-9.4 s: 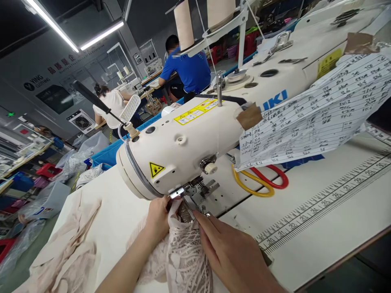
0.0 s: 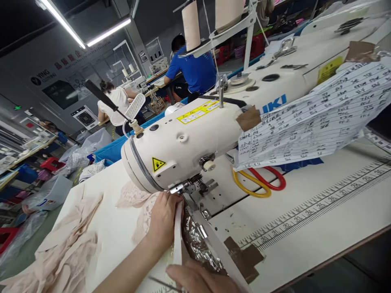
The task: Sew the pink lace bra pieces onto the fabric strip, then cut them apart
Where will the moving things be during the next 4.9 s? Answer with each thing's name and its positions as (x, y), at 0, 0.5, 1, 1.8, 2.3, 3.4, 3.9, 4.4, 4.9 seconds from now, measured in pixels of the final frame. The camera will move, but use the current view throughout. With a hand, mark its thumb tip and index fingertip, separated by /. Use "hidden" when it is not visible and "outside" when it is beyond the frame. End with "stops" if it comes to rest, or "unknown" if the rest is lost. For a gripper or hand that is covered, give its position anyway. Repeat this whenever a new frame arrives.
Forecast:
pink lace bra piece: (176, 232) (184, 233) stops
left hand: (180, 202)/(182, 202) (176, 198)/(179, 203) (176, 196)/(177, 205) (175, 196)/(175, 207) (179, 200)/(179, 204) (179, 201)/(180, 203) (178, 200)/(180, 205) (180, 202)/(180, 203) (180, 203)/(180, 198)

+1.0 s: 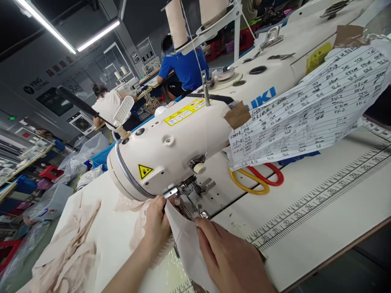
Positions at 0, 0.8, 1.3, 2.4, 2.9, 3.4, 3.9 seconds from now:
left hand: (172, 199)/(175, 208) (172, 199)/(173, 210) (176, 203)/(177, 206) stops

